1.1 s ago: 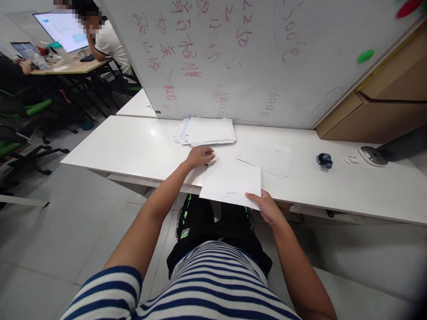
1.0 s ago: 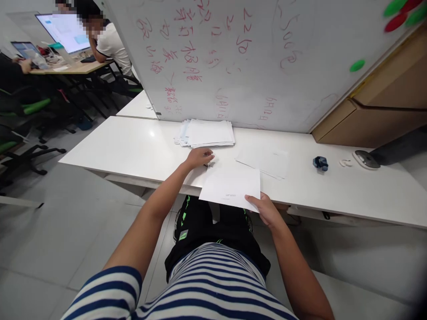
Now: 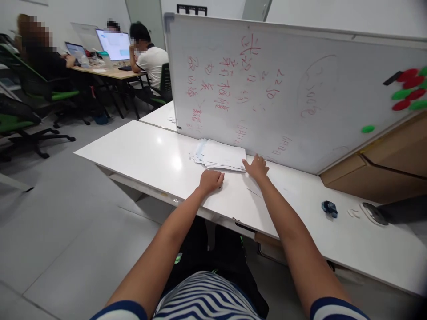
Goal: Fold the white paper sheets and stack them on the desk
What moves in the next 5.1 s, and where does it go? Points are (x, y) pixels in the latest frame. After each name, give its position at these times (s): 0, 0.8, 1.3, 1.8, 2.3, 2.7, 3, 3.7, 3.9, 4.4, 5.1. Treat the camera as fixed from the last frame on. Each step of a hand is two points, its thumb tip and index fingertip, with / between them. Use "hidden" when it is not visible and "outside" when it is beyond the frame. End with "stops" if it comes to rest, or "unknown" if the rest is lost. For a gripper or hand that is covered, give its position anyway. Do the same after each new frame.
white paper sheets with small corner mark: (275, 191) (297, 195) (328, 195) (280, 233) (285, 232) (272, 222) (275, 225) (275, 227) (262, 222) (273, 224) (255, 232)
left hand: (223, 174)/(219, 181) (223, 172)/(218, 180) (223, 172)/(219, 178) (241, 236)/(243, 217) (229, 224)/(233, 223) (223, 211)/(224, 209) (232, 234)/(236, 227) (236, 217)/(232, 220) (217, 203)/(214, 208) (233, 234)/(235, 225) (220, 224)/(219, 223)
right hand: (244, 161)/(256, 156) (276, 198)/(276, 193) (292, 202)/(288, 195) (254, 232)/(258, 222) (287, 247)/(263, 240) (266, 251)/(260, 257) (265, 249)/(261, 254) (268, 249)/(270, 269) (266, 250)/(268, 269) (285, 251)/(260, 243) (259, 248)/(253, 243)

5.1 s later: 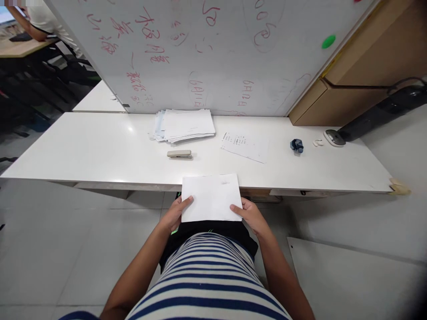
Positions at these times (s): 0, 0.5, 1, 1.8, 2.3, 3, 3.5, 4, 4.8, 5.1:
white paper sheets with small corner mark: (211, 197) (221, 166) (218, 163) (219, 169) (220, 186) (213, 176) stops
left hand: (193, 197)/(196, 196) (197, 180)/(197, 174) (198, 173)/(199, 174) (199, 175)/(200, 175) (200, 186)/(202, 183) (186, 141)/(187, 147) (184, 143)/(186, 149) (188, 146)/(190, 149) stops
right hand: (232, 204)/(229, 201) (234, 179)/(234, 175) (228, 172)/(227, 169) (231, 181)/(232, 174) (237, 191)/(235, 189) (229, 177)/(228, 176) stops

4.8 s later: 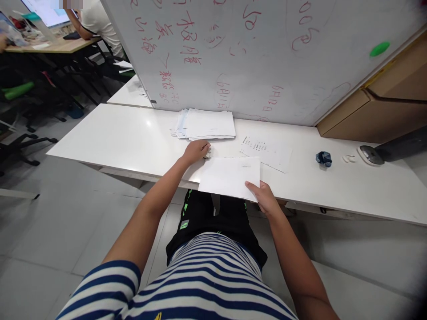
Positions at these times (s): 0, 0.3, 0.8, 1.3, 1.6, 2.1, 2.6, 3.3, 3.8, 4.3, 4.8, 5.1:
white paper sheets with small corner mark: (230, 177) (230, 177) (231, 176) (235, 180) (247, 178) (214, 119) (211, 123) stops
white paper sheets with dark printed text: (266, 151) (266, 151) (266, 151) (266, 151) (266, 151) (260, 151) (256, 151) (253, 154) (236, 184) (235, 203) (239, 187) (233, 164)
left hand: (209, 145)/(210, 148) (209, 145)/(210, 148) (210, 147)/(211, 149) (208, 144)/(209, 148) (204, 139)/(207, 141) (198, 156)/(198, 151) (197, 156)/(196, 152) (199, 160)/(199, 152) (209, 192)/(216, 208) (220, 196)/(223, 196) (213, 187)/(211, 182) (216, 167)/(212, 158)
right hand: (246, 181)/(244, 179) (245, 181)/(244, 179) (246, 181)/(244, 179) (251, 185)/(249, 182) (260, 185)/(259, 183) (230, 123)/(231, 123) (246, 146)/(252, 134) (260, 164)/(257, 165) (250, 200)/(247, 192) (261, 208)/(258, 202) (262, 195)/(263, 181) (249, 172)/(257, 161)

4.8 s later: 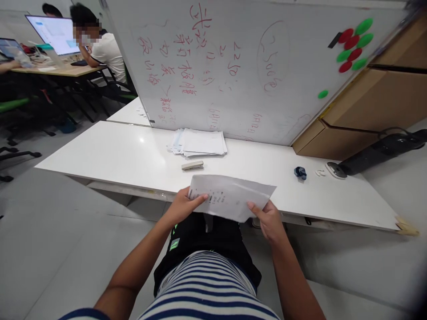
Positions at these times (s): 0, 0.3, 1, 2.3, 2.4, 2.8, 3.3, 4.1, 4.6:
white paper sheets with dark printed text: (230, 196) (224, 177) (223, 187) (229, 196) (225, 198) (221, 197) (223, 197) (223, 200) (218, 205)
left hand: (206, 197)/(205, 193) (209, 178)/(206, 171) (205, 180)/(199, 172) (218, 189)/(218, 185) (229, 206)/(227, 193) (233, 226)/(236, 205) (219, 196)/(221, 185) (218, 207)/(218, 202) (196, 208)/(202, 208)
right hand: (250, 203)/(251, 191) (238, 183)/(245, 174) (240, 197)/(237, 191) (236, 218)/(233, 224) (236, 216)/(234, 223) (236, 216)/(235, 225) (236, 216)/(240, 229) (244, 210)/(237, 207) (240, 216)/(237, 211)

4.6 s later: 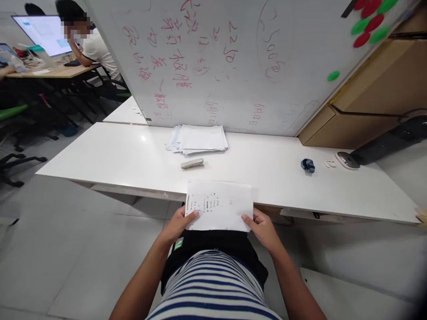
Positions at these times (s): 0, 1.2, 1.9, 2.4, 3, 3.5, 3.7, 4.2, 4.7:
white paper sheets with dark printed text: (219, 206) (230, 183) (230, 179) stops
left hand: (196, 210)/(204, 209) (200, 154)/(199, 149) (201, 156)/(200, 149) stops
right hand: (244, 217)/(240, 210) (249, 190)/(246, 187) (247, 182)/(246, 183) stops

